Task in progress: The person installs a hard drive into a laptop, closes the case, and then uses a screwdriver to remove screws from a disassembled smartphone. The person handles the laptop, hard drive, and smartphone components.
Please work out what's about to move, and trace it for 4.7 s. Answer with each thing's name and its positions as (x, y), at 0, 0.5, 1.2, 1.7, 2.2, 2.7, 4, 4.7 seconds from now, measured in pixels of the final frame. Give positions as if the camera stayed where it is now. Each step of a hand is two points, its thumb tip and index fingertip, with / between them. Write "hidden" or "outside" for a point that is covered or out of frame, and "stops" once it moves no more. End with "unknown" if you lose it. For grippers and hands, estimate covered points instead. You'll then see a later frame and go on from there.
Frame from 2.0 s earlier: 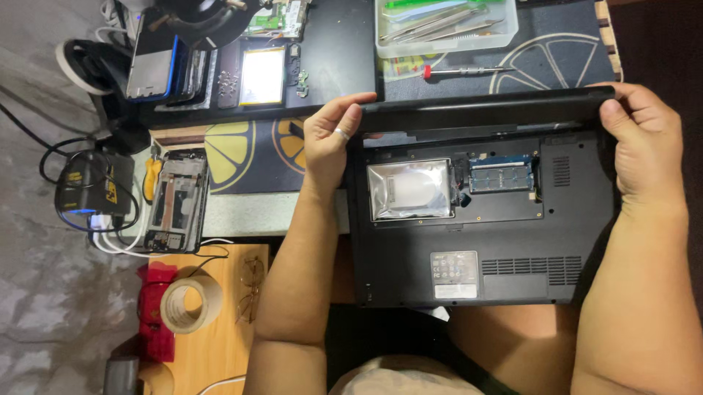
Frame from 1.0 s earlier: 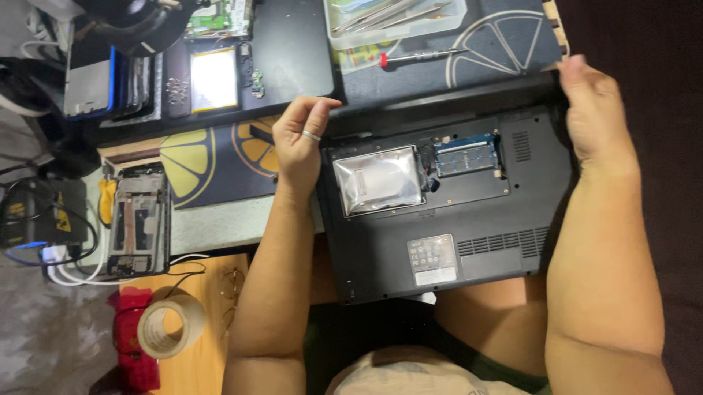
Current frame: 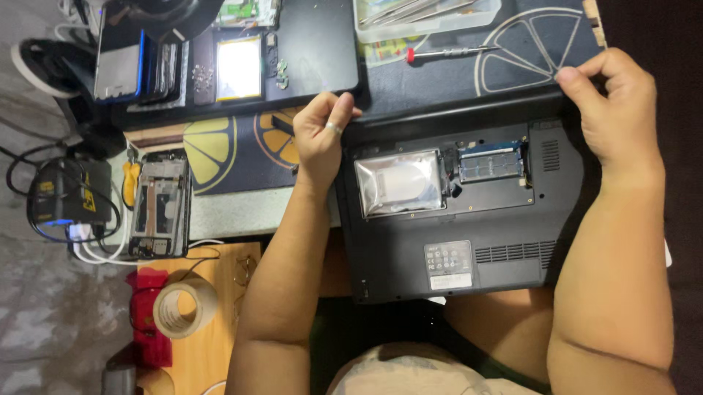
black Acer laptop: (467, 203) (474, 196) (481, 197) (485, 220) (475, 256) (365, 225) (443, 202) (474, 182)
long black laptop battery: (467, 113) (467, 109) (470, 115) (473, 146) (481, 207) (414, 343) hidden (471, 75)
left hand: (347, 96)/(352, 115) (330, 85)/(345, 113) (318, 237)/(304, 233) (373, 236)/(408, 242) (408, 266)/(444, 270) (355, 268)/(378, 235) (306, 196)/(291, 144) (367, 266)/(365, 217)
right hand: (566, 75)/(574, 86) (480, 119)/(500, 93) (486, 124)/(505, 105) (503, 167)/(537, 135) (516, 222)/(543, 168) outside/(500, 233) (517, 204)/(507, 132) (467, 132)/(429, 69)

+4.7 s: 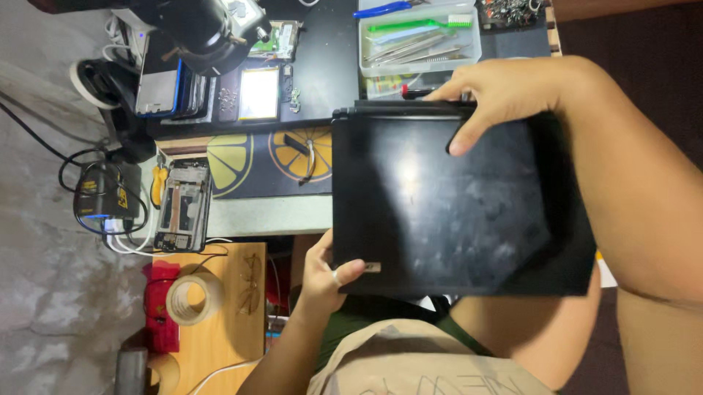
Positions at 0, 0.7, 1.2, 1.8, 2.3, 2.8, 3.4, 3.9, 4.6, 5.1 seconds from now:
black Acer laptop: (461, 201) (475, 193) (486, 187) (493, 169) (494, 156) (491, 163) (489, 150) (479, 149) stops
red-capped precision screwdriver: (428, 91) (445, 90) (515, 75) (698, 89) (686, 81) (637, 86) (441, 115) (435, 142) (410, 133) (431, 47)
left hand: (362, 267)/(363, 225) (385, 242)/(387, 211) (394, 233)/(398, 206) (395, 217)/(396, 194) (395, 207)/(377, 180) (392, 204)/(361, 168) (389, 191)/(356, 167) (433, 136)/(416, 119) (405, 126)/(399, 125) (413, 46)/(415, 42)
right hand: (455, 157)/(426, 101) (465, 90)/(465, 83) (551, 85)/(554, 84) (662, 137)/(653, 141) (641, 123)/(636, 129) (616, 131)/(616, 133) (462, 134)/(470, 132) (460, 145)/(469, 138) (444, 163)/(448, 126) (445, 144)/(457, 149)

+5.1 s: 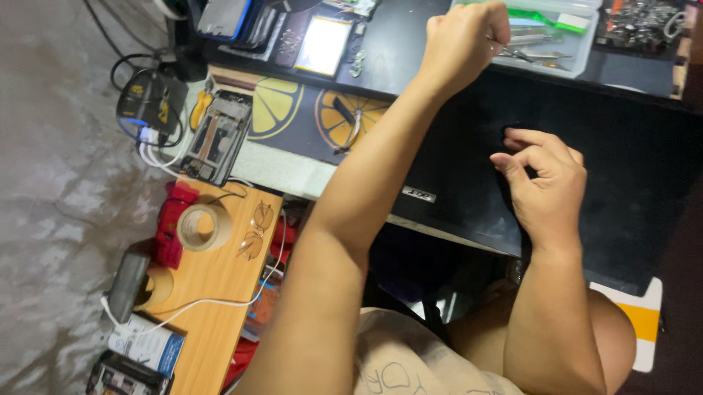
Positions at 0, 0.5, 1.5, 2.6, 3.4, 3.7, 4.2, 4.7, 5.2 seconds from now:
black Acer laptop: (544, 176) (544, 176) (544, 176) (544, 176) (544, 176) (565, 181) (587, 204) (570, 209) (658, 218)
red-capped precision screwdriver: (516, 46) (500, 46) stops
smartphone chassis with copper ribbon: (219, 137) (219, 137) (219, 137) (188, 115) (439, 124) (443, 120) (438, 129) (411, 114) (429, 91)
left hand: (497, 40)/(501, 37) (545, 242)/(571, 205) (223, 158)/(188, 134) (145, 161)/(195, 132) (402, 173)/(387, 136) (396, 163)/(389, 131) (389, 164)/(386, 136) (361, 154)/(379, 142) (377, 134)/(388, 118)
right hand: (495, 155)/(506, 165) (496, 156)/(501, 156) (508, 140)/(512, 143) (507, 137)/(511, 141) (655, 210)/(653, 229) (674, 242)/(673, 268) outside (676, 296)/(699, 282) outside

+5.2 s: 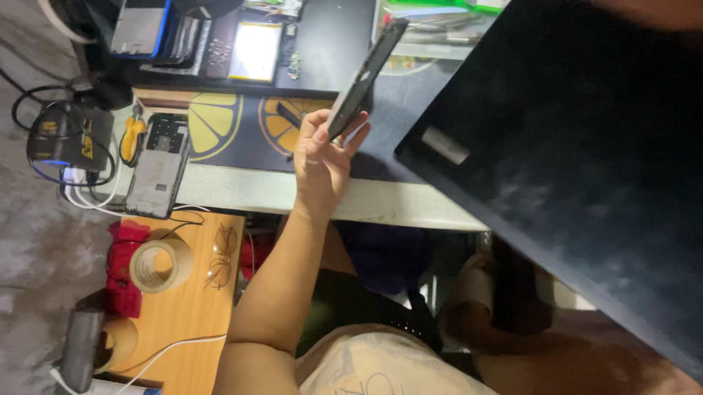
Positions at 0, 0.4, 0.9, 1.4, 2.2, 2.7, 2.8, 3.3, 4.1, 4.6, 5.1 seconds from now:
black Acer laptop: (593, 165) (642, 162) outside (615, 150) (606, 160) hidden hidden hidden hidden hidden hidden
smartphone chassis with copper ribbon: (367, 80) (442, 146) (453, 153) (453, 160) (447, 159) (439, 153) (433, 152) (439, 155) (444, 156) (442, 151) (429, 154)
left hand: (324, 131)/(332, 114) (403, 169)/(400, 146) (418, 183)/(417, 158) (420, 190)/(419, 164) (418, 192)/(416, 154) (409, 188)/(406, 115) (409, 190)/(402, 115) (361, 155)/(350, 97) (367, 158)/(376, 118) (381, 168)/(397, 154) (372, 167)/(382, 158)
right hand: (665, 276)/(668, 264) (700, 261)/(699, 241) outside (631, 153)/(625, 148) (633, 149)/(628, 145) (454, 184)/(462, 125) (434, 191)/(438, 129) (437, 191)/(449, 129) (439, 190)/(456, 128) (439, 186)/(452, 126) (408, 178)/(406, 132)

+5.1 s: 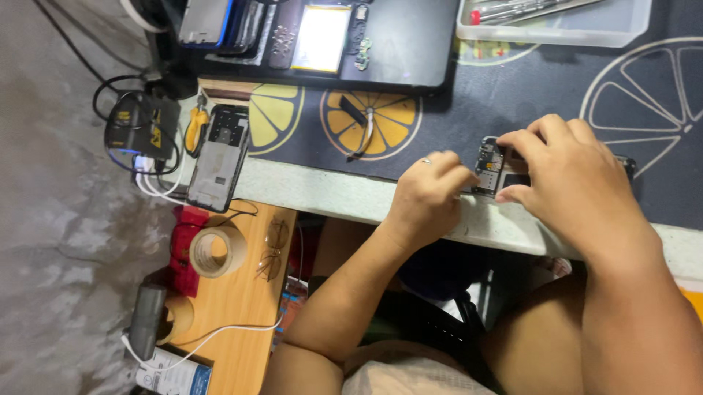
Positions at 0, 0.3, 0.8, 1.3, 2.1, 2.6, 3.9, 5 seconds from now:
red-capped precision screwdriver: (510, 11) (510, 11) (510, 11) (510, 11) (528, 19) hidden (524, 98) (514, 112)
small black and silver flex cable: (364, 126) (355, 138) (341, 159) (343, 150) (348, 129) stops
left hand: (454, 183)/(468, 174) (377, 143)/(367, 114) (335, 151)/(346, 142) (387, 123)/(381, 115) (510, 11)/(511, 9) unknown
right hand: (498, 201)/(503, 142) (494, 207)/(494, 150) (484, 201)/(480, 149) (477, 204)/(477, 159) (494, 210)/(503, 154) (490, 170)/(510, 132) (564, 95)/(574, 91) (573, 104)/(574, 92)

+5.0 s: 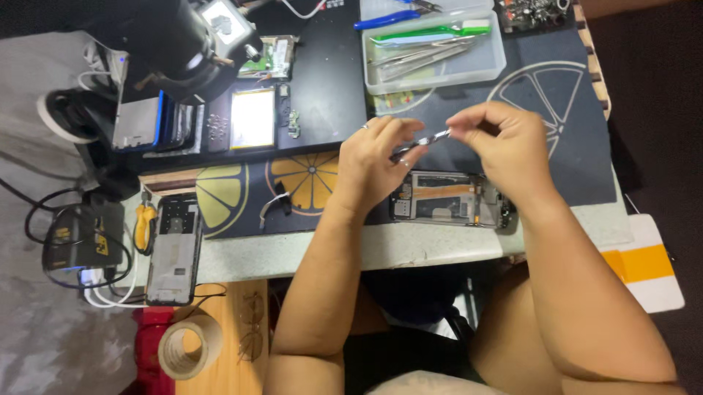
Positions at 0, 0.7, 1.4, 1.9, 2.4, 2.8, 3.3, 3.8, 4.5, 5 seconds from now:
red-capped precision screwdriver: (420, 143) (401, 120) (354, 120) (371, 156) (385, 158) (391, 157) (423, 147) (406, 140) (416, 147) (421, 149)
left hand: (426, 153)/(418, 132) (389, 121)/(377, 93) (347, 118)/(313, 101) (371, 152)/(357, 139) (383, 162)/(371, 149) (390, 162)/(379, 149) (417, 163)/(425, 138) (403, 149)/(403, 133) (424, 155)/(418, 133) (425, 157)/(422, 131)
right hand: (454, 132)/(451, 123) (446, 125)/(450, 103) (400, 224)/(407, 181) (396, 209)/(410, 182) (397, 209)/(420, 165) (398, 211)/(417, 168) (406, 203)/(416, 170) (405, 176)/(417, 171) (407, 175)/(420, 171) (410, 180)/(422, 173)

